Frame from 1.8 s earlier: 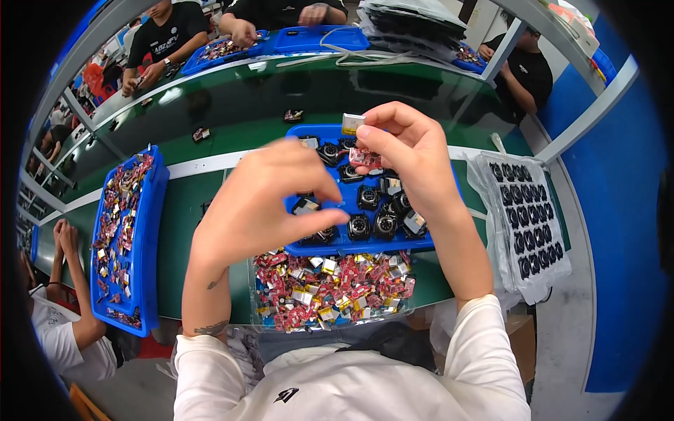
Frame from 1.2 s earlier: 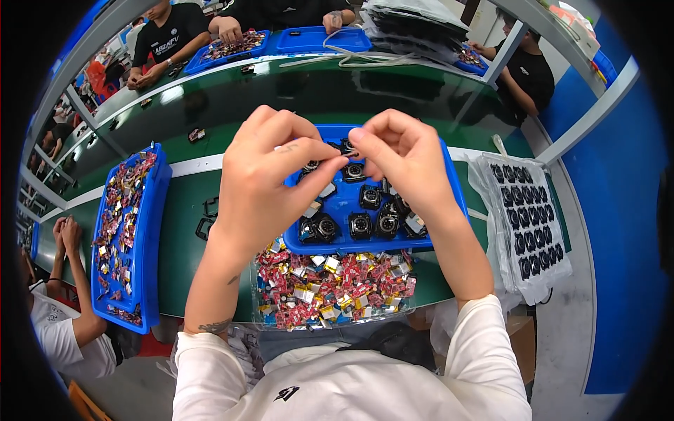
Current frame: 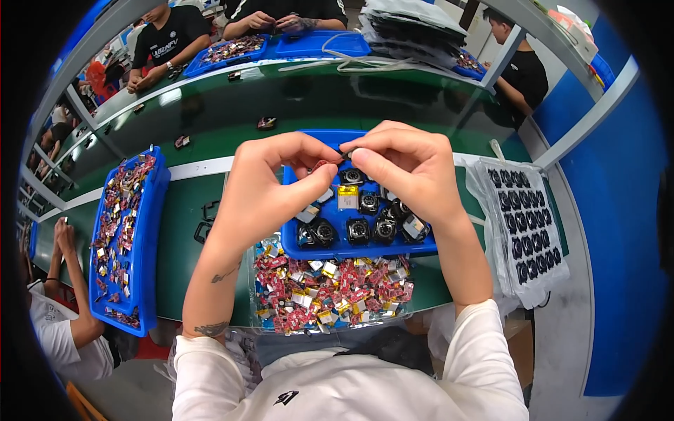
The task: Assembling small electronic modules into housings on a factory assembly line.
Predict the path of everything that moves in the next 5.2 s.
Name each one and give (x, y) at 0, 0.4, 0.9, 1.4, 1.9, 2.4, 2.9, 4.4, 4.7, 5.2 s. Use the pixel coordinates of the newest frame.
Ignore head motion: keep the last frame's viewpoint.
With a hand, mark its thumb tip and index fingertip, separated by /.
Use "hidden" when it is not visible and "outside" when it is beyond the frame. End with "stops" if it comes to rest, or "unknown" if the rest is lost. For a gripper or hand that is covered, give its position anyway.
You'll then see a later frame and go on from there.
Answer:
red circuit board with battery: (321, 166) (303, 164) (296, 157) (306, 160) (287, 153) (288, 154) (295, 159) (326, 155) (325, 151) (348, 154)
black plastic housing: (369, 202) (369, 202) (369, 202) (369, 202) (369, 202) (358, 191) (343, 160) (350, 158) (347, 155) (362, 154)
left hand: (333, 173)/(331, 164) (333, 166)/(331, 166) (330, 159)/(328, 159) (333, 166)/(334, 167) (319, 155)/(319, 157) (323, 157)/(321, 160) (326, 157)/(318, 163) (334, 154)/(330, 154) (327, 150)/(322, 150) (343, 167)/(340, 164)
right hand: (356, 160)/(353, 152) (365, 164)/(361, 162) (360, 159)/(355, 159) (358, 151)/(362, 154) (374, 200)/(372, 184) (364, 196)/(368, 186) (350, 135)/(331, 137) (350, 144)/(336, 129) (360, 138)/(346, 125) (361, 146)/(355, 132)

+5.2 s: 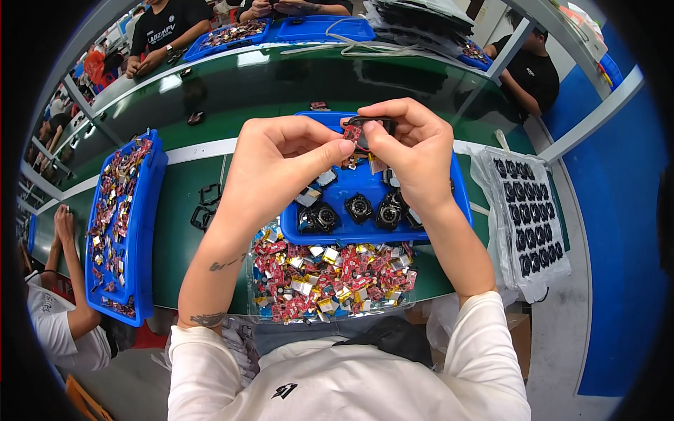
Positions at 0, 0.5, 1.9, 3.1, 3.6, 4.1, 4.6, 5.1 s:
red circuit board with battery: (353, 134) (344, 126) (397, 108) stops
black plastic housing: (370, 132) (360, 128) (399, 111) stops
red circuit board with battery: hidden hidden hidden (330, 155) (321, 139) (314, 136) (325, 145) (305, 129)
left hand: (347, 147)/(344, 145) (344, 136)/(312, 141) (283, 84)/(267, 114) (319, 150)/(313, 140) (311, 131)/(300, 133) (332, 142)/(328, 135) (342, 156)/(342, 151) (308, 130)/(315, 130)
right hand: (366, 126)/(360, 112) (356, 130)/(357, 114) (437, 92)/(435, 94) (342, 154)/(342, 150) (341, 155)/(341, 141) (352, 132)/(347, 124) (371, 139)/(371, 152) (357, 160)/(347, 135)

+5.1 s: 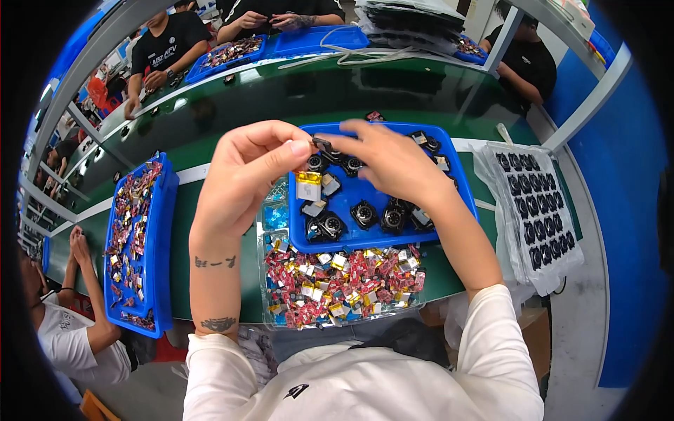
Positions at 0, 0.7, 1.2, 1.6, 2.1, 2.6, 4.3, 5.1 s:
red circuit board with battery: (298, 146) (292, 146) (302, 154) (300, 153) (328, 137) (349, 140) (417, 121) (417, 121)
black plastic housing: (363, 215) (351, 156) (342, 144) (337, 144) (350, 129) (364, 134) (418, 123) (418, 123)
left hand: (301, 147)/(308, 146) (311, 146)/(314, 150) (325, 147)/(324, 145) (322, 144)/(321, 144) (332, 147)/(324, 133) (342, 154)/(341, 153) (274, 107)/(278, 145) (324, 161)/(318, 162)
right hand: (357, 169)/(345, 145) (340, 174)/(358, 164) (336, 148)/(336, 129) (336, 148)/(335, 130) (364, 126)/(364, 115) (361, 134)/(377, 126) (314, 259)/(305, 257) (334, 170)/(335, 158)

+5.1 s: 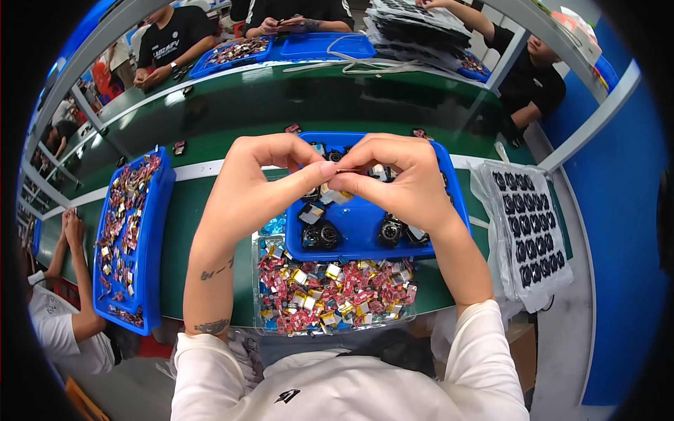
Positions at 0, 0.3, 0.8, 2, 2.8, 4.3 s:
red circuit board with battery: (341, 172) (334, 161) (327, 153) (291, 150) (294, 156) (347, 148)
black plastic housing: (352, 176) (352, 176) (352, 176) (352, 176) (342, 170) (363, 147)
left hand: (329, 171)/(323, 171) (319, 164)/(313, 159) (320, 157)/(304, 160) (319, 151)/(319, 154) (323, 154)/(321, 156) (336, 160)/(330, 161)
right hand: (338, 180)/(339, 168) (350, 166)/(339, 157) (351, 165)/(338, 146) (358, 150)/(365, 140) (348, 167)/(340, 164) (360, 139)/(359, 129)

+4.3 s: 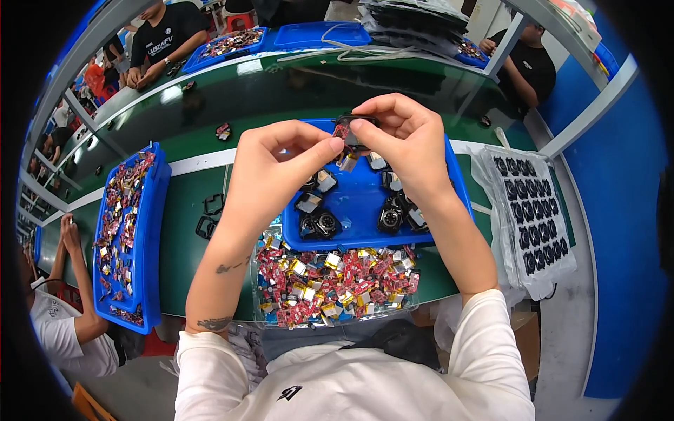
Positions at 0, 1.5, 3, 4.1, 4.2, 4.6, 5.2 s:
red circuit board with battery: (342, 133) (377, 112) stops
black plastic housing: (359, 131) (378, 115) stops
red circuit board with battery: hidden hidden (332, 176) (313, 155) (302, 155) (310, 165) (312, 165)
left hand: (332, 144)/(326, 146) (277, 103)/(276, 111) (324, 163)/(326, 149) (319, 160)/(322, 147) (316, 160)/(323, 146) (335, 173)/(332, 171) (334, 175)/(335, 172)
right hand: (356, 122)/(355, 113) (430, 110)/(435, 111) (336, 171)/(326, 134) (349, 160)/(345, 154) (349, 157)/(344, 148) (361, 167)/(362, 166) (352, 163)/(351, 171)

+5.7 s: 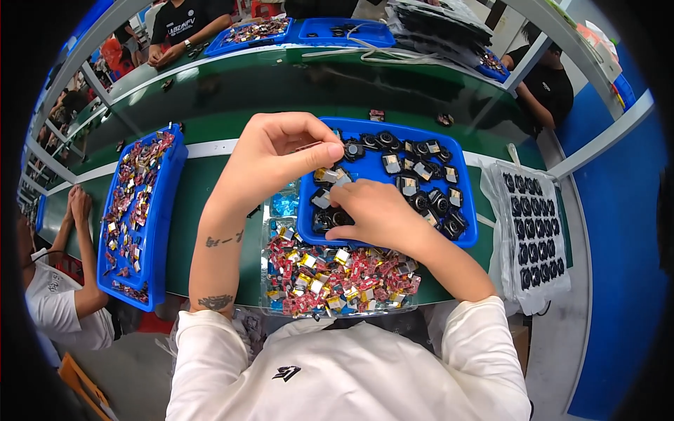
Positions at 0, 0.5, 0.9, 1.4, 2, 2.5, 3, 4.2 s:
red circuit board with battery: (311, 145) (323, 155) (334, 151) (338, 147) (355, 150) (365, 146) (354, 143) (510, 159)
black plastic housing: (340, 219) (343, 185) (366, 152) (366, 151) (385, 148) (382, 147) (372, 147) (511, 161)
left hand: (338, 152)/(334, 151) (344, 158)/(341, 156) (348, 155)/(346, 151) (347, 151)/(347, 147) (352, 155)/(350, 145) (359, 153)/(359, 149) (352, 152)/(344, 145) (288, 125)/(298, 159)
right hand: (334, 226)/(339, 208) (343, 186)/(335, 179) (366, 149)/(359, 134) (363, 153)/(359, 136) (382, 141)/(386, 131) (377, 148)/(383, 138) (373, 146)/(370, 131) (550, 338)/(548, 335)

